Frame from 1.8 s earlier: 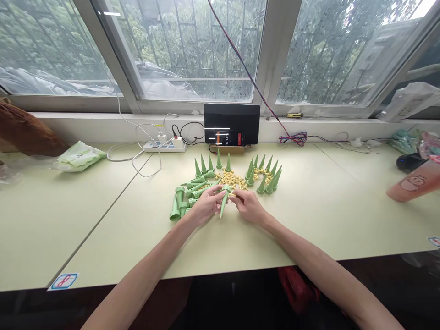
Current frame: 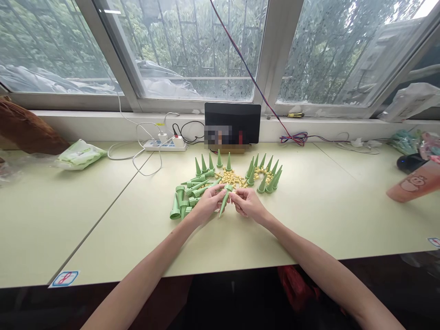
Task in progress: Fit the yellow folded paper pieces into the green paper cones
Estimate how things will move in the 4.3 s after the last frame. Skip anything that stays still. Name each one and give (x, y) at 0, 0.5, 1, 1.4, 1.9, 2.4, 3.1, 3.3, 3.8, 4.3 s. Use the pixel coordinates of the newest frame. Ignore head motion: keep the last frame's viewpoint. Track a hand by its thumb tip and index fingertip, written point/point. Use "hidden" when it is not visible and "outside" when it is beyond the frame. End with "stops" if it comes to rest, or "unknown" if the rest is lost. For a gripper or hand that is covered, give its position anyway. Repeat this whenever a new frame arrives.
right hand: (230, 192)/(233, 203) (236, 187)/(234, 203) (228, 195)/(235, 205) (229, 197)/(240, 206) (229, 198)/(239, 207) (229, 198)/(239, 207) (229, 198)/(239, 206) (229, 196)/(237, 207) (231, 192)/(233, 206) (237, 186)/(239, 201)

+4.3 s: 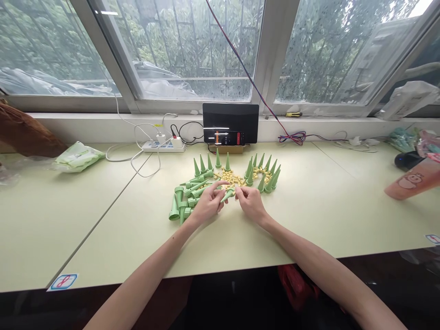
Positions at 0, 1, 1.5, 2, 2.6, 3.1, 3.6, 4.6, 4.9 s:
small yellow piece: hidden hidden hidden hidden hidden hidden (220, 177) (234, 183) (234, 184)
left hand: (228, 190)/(231, 184) (227, 194)/(224, 196) (237, 207)/(231, 215) (237, 210)/(229, 219) (236, 210)/(231, 220) (231, 210)/(242, 213) (227, 213)/(242, 211) (234, 204)/(224, 218) (223, 190)/(220, 189)
right hand: (236, 186)/(238, 201) (238, 185)/(242, 198) (243, 188)/(241, 184) (247, 190)/(243, 185) (243, 190)/(241, 189) (227, 174)/(222, 174) (224, 181)/(222, 183) (237, 185)/(231, 186) (235, 184)/(233, 188)

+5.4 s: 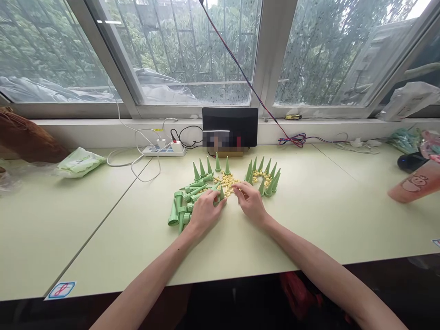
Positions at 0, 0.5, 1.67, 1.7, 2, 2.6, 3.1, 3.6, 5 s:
small yellow piece: (233, 187) (232, 189) (231, 192) (231, 192) (229, 193) stops
left hand: (225, 199)/(219, 203) (224, 198)/(220, 204) (223, 194)/(221, 197) (223, 194)/(221, 198) (223, 194)/(222, 198) (226, 196)/(226, 196) stops
right hand: (235, 189)/(231, 189) (232, 190)/(233, 194) (232, 192)/(231, 193) (231, 193)/(230, 193) (230, 193)/(229, 195) (229, 195)/(229, 197) (230, 193)/(230, 201) (230, 195)/(230, 197) (230, 195)/(229, 196)

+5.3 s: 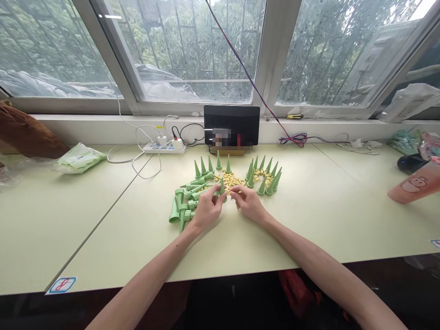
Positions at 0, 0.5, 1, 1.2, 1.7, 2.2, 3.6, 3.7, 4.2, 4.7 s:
right hand: (230, 192)/(230, 195) (231, 191)/(235, 202) (231, 192)/(231, 197) (230, 194)/(231, 194) (230, 194)/(230, 194) (231, 192)/(233, 200) stops

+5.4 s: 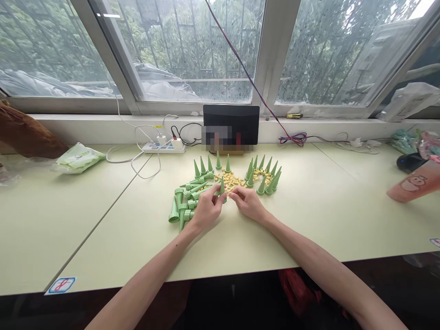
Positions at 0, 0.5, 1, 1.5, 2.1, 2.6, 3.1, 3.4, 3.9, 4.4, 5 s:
green cone: (222, 188) (220, 187) (221, 188) (223, 189) (223, 190) (223, 189) (227, 197) (229, 197) (249, 185) (252, 185) (254, 186)
left hand: (227, 194)/(227, 193) (227, 192)/(226, 191) (226, 194)/(225, 194) (226, 194)/(227, 192) (226, 194)/(227, 191) (227, 193)/(226, 192) (232, 199)/(233, 196) (234, 202)/(232, 204) (234, 197)/(235, 200) stops
right hand: (230, 193)/(232, 200) (229, 194)/(231, 196) (229, 195)/(232, 197) (229, 195)/(232, 198) (229, 195)/(232, 198) (230, 192)/(233, 198) (233, 192)/(233, 192) (231, 193)/(232, 194) (252, 173)/(254, 177) (255, 173)/(256, 181) (258, 174)/(258, 180)

